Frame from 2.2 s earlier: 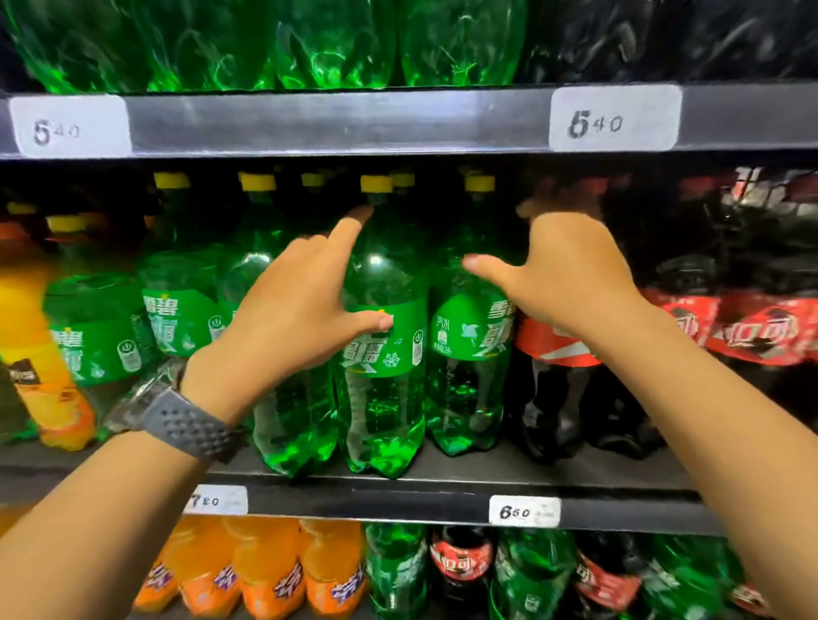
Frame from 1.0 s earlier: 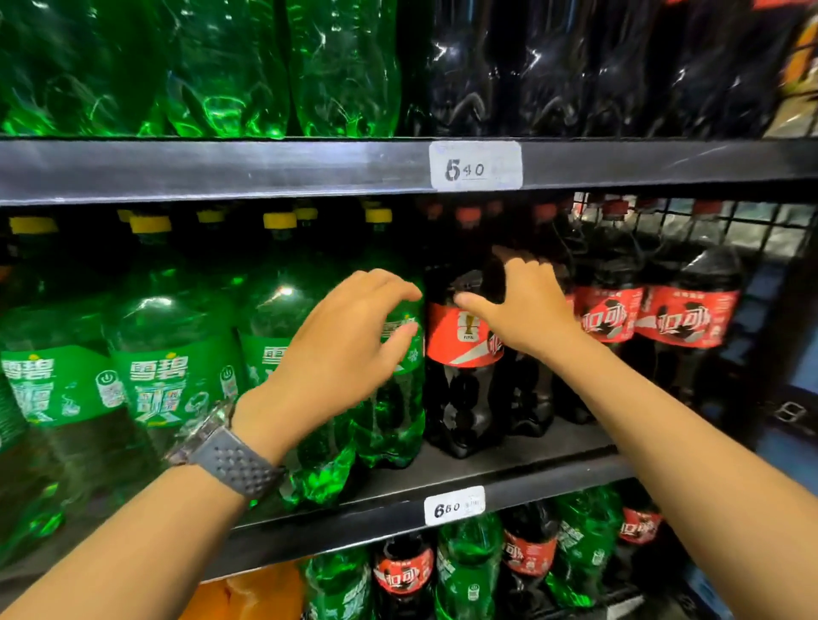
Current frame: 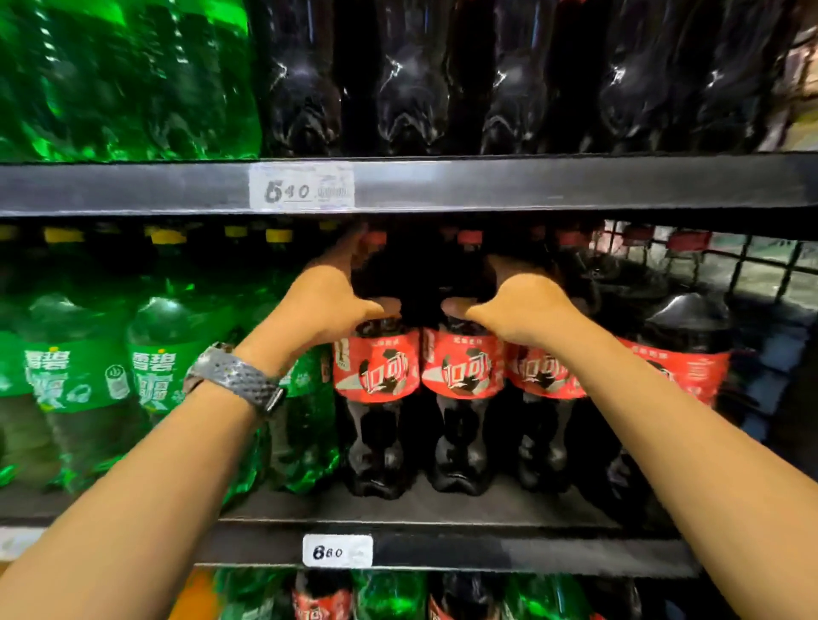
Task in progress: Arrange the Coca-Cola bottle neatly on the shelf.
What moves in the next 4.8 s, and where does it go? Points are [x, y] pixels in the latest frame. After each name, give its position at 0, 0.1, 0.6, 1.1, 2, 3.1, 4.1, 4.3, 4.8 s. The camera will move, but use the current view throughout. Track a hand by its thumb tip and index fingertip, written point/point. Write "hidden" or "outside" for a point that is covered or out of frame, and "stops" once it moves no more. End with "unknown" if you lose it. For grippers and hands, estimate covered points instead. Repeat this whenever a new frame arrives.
large Coca-Cola bottle: [377, 364] [377, 365] [377, 425] stops
large Coca-Cola bottle: [463, 362] [465, 364] [460, 421] stops
large Coca-Cola bottle: [547, 364] [547, 364] [552, 361] [552, 361] [547, 358] [542, 423] stops
large Coca-Cola bottle: [671, 371] [671, 371] [671, 371] [650, 380] [648, 375] [642, 443] stops
left hand: [398, 303]/[369, 216] [397, 303]/[371, 219] [541, 298]/[520, 243] [596, 322]/[559, 218] [587, 309]/[549, 262] outside [477, 589]/[439, 607] [490, 593]/[450, 609] [481, 600]/[448, 591]
right hand: [441, 303]/[495, 314] [453, 288]/[489, 290] [533, 289]/[581, 275] [641, 325]/[701, 316] [669, 316]/[710, 278] outside [526, 587]/outside [535, 586]/[582, 617] [647, 579]/[658, 593]

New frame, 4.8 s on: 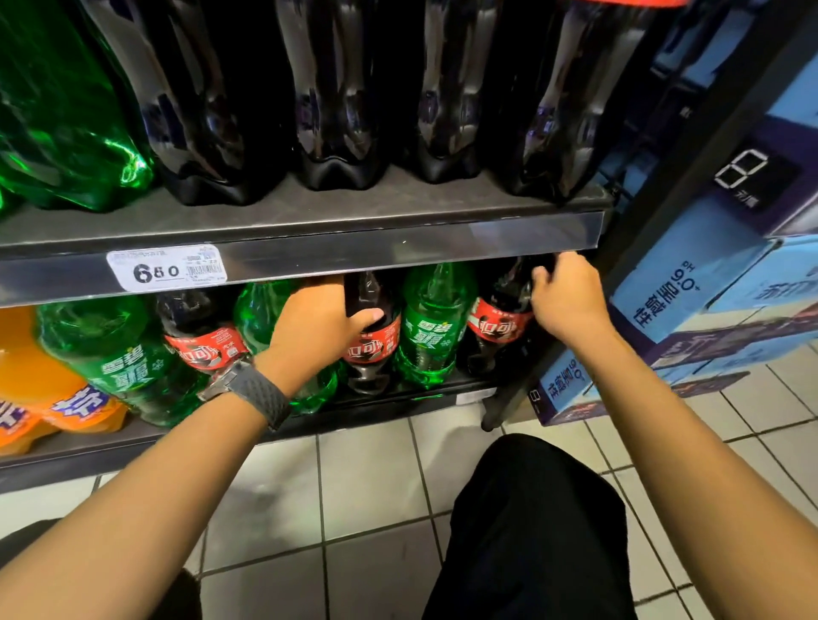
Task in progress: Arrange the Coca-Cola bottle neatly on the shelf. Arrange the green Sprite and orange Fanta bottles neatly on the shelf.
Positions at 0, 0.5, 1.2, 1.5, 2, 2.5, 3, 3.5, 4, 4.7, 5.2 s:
green Sprite bottle: [275, 335] [288, 344] [279, 345] [279, 347] [276, 345] [291, 331] stops
orange Fanta bottle: [64, 390] [64, 390] hidden hidden hidden [23, 377] [31, 379] [31, 379] [11, 378] outside [14, 384]
left hand: [378, 309]/[343, 308] [282, 371]/[248, 330] [105, 354]/[66, 330] [105, 347]/[48, 357] [98, 353]/[36, 357] outside outside outside outside outside outside
right hand: [543, 265]/[550, 276] [499, 286]/[526, 294] [233, 314]/[297, 335] [234, 319]/[291, 338] [239, 337]/[272, 314] [163, 306]/[211, 307] [136, 349]/[153, 325] outside/[6, 344] outside/[2, 350] outside outside

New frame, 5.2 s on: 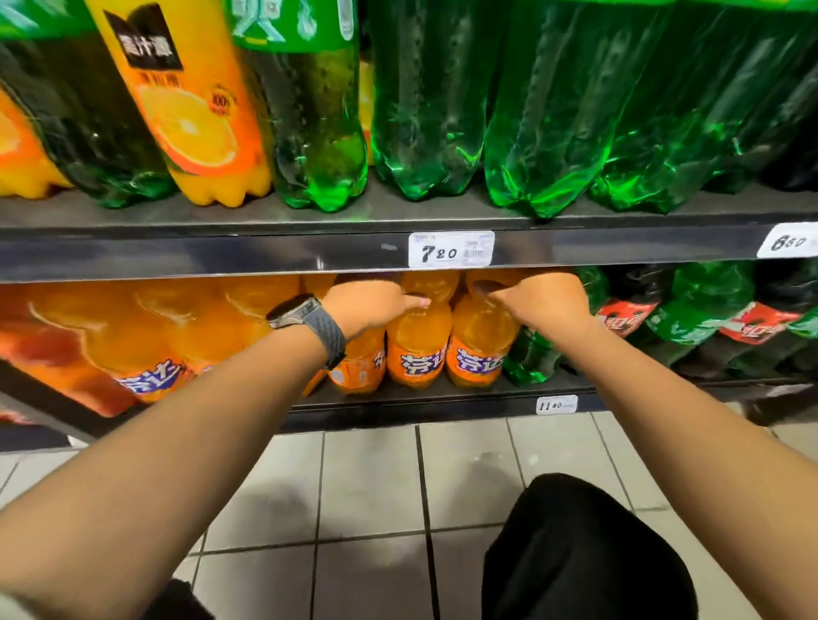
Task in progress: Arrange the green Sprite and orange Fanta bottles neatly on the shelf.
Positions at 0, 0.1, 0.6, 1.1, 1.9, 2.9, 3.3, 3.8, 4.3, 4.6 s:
orange Fanta bottle: [419, 332] [417, 334] [403, 331] stops
orange Fanta bottle: [358, 352] [358, 352] [351, 335] [352, 335] [348, 346] [348, 346] [342, 345] [349, 330] stops
orange Fanta bottle: [268, 313] [268, 313] [288, 335] [293, 335] [283, 334] [271, 338] stops
left hand: [429, 296]/[393, 323] [419, 297]/[373, 313] [257, 314]/[214, 323] [235, 285]/[254, 267] [88, 304]/[52, 312] [93, 305]/[56, 335] [201, 310]/[150, 325] [238, 347]/[200, 308] [291, 333]/[251, 317] [274, 348]/[242, 315]
right hand: [476, 287]/[520, 310] [480, 288]/[532, 312] [346, 308]/[366, 316] [332, 297]/[376, 319] [245, 296]/[286, 324] [153, 297]/[191, 311] [263, 307]/[281, 320] [311, 353]/[334, 323] [336, 336]/[379, 310] [341, 334]/[379, 312]

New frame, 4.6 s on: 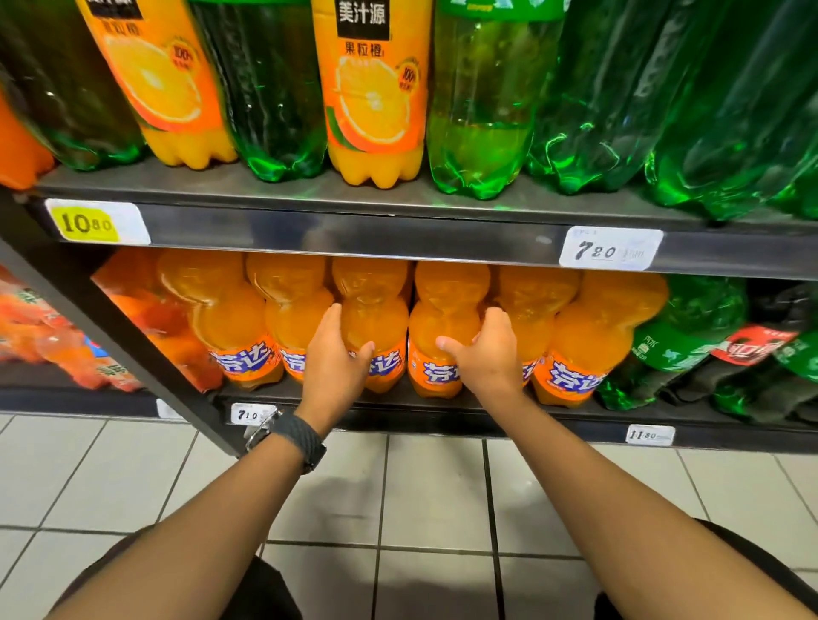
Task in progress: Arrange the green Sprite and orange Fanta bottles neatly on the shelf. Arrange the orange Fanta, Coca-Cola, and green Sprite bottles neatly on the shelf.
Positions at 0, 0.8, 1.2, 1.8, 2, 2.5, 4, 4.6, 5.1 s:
orange Fanta bottle: [591, 339] [590, 341] [589, 341] [716, 208] hidden hidden hidden hidden hidden
orange Fanta bottle: [527, 326] [527, 326] [533, 328] [608, 178] outside hidden hidden hidden hidden
left hand: [373, 340]/[344, 303] [464, 356]/[456, 321] [536, 362]/[507, 327] [497, 267]/[523, 270] outside unknown
right hand: [440, 333]/[477, 314] [622, 369]/[631, 334] [611, 370]/[618, 331] [545, 281]/[528, 295] outside unknown

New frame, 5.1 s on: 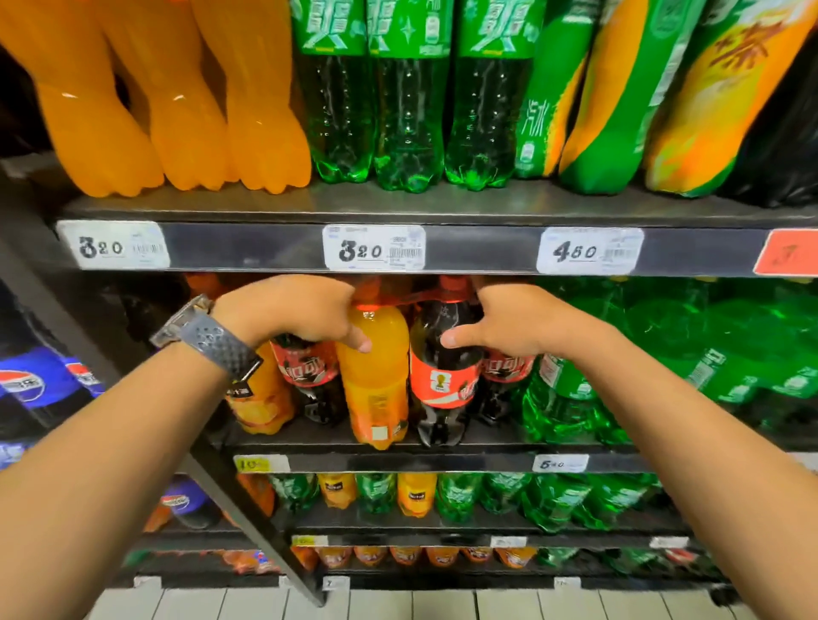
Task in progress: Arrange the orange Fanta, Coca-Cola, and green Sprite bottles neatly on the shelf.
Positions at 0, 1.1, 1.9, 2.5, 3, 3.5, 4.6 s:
orange juice bottle: [374, 368] [375, 372] [372, 351] stops
Coca-Cola bottle: [446, 368] [444, 374] [464, 368] stops
green Sprite bottle: [569, 377] [569, 377] [586, 362] [594, 361] [598, 368] [598, 365] [615, 351]
green Sprite bottle: [652, 358] [652, 358] [652, 358] [655, 375] [654, 367] [659, 364] [660, 364]
left hand: [378, 342]/[334, 326] [398, 345]/[351, 322] [542, 307]/[513, 256] [610, 304]/[573, 255] [630, 325]/[580, 322] [626, 327]/[565, 278] [691, 351]/[651, 283]
right hand: [440, 336]/[471, 327] [432, 338]/[469, 321] [585, 323]/[606, 282] [626, 309]/[647, 287] [664, 332]/[730, 335] [671, 325]/[714, 326] outside/[814, 298]

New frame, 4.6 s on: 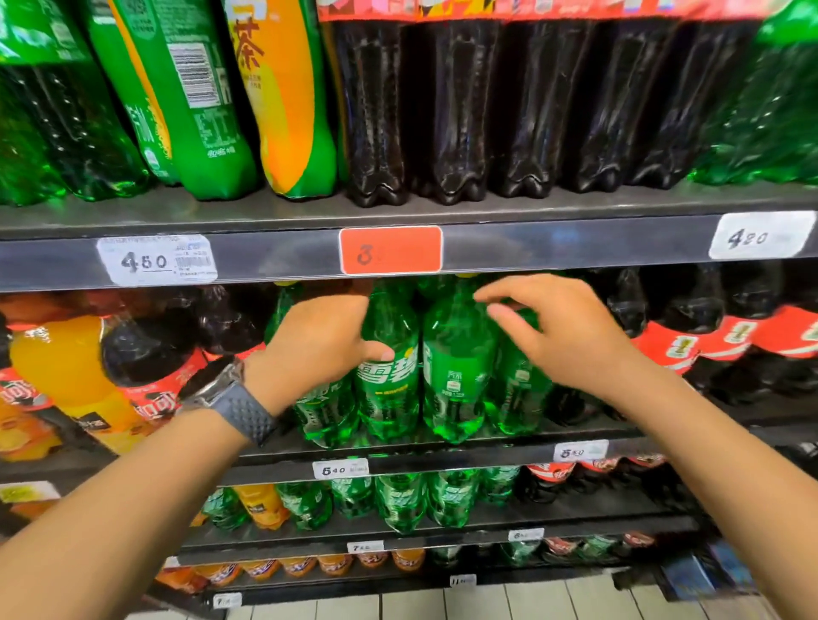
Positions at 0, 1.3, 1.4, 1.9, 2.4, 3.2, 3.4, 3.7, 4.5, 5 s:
green Sprite bottle: [458, 362] [456, 356] [458, 359] [473, 362] [497, 355] stops
green Sprite bottle: [521, 373] [522, 356] [523, 358] [543, 358] stops
Coca-Cola bottle: [593, 356] [593, 356] [593, 356] [593, 356] [628, 351] [592, 348] [597, 349] [602, 349] [601, 333] [601, 333]
Coca-Cola bottle: hidden [669, 341] [669, 341] [669, 341] [666, 346] [650, 344] [647, 346] stops
Coca-Cola bottle: hidden [795, 327] [795, 327] [795, 327] [795, 327] [795, 327] [795, 327] [795, 327] [782, 331] [759, 332]
left hand: [396, 351]/[364, 284] [468, 337]/[437, 278] [479, 339]/[438, 289] [485, 340]/[459, 275] [689, 316]/[615, 313] [616, 299]/[564, 279] [637, 300]/[573, 294] [610, 300]/[572, 314] [780, 289]/[763, 246] [809, 278]/[737, 245]
right hand: [488, 308]/[475, 292] [517, 326]/[574, 321] [524, 326]/[579, 320] [586, 327]/[582, 294] [709, 296]/[751, 300] [677, 286]/[687, 299] [682, 288]/[684, 292] [685, 292]/[684, 305] outside outside

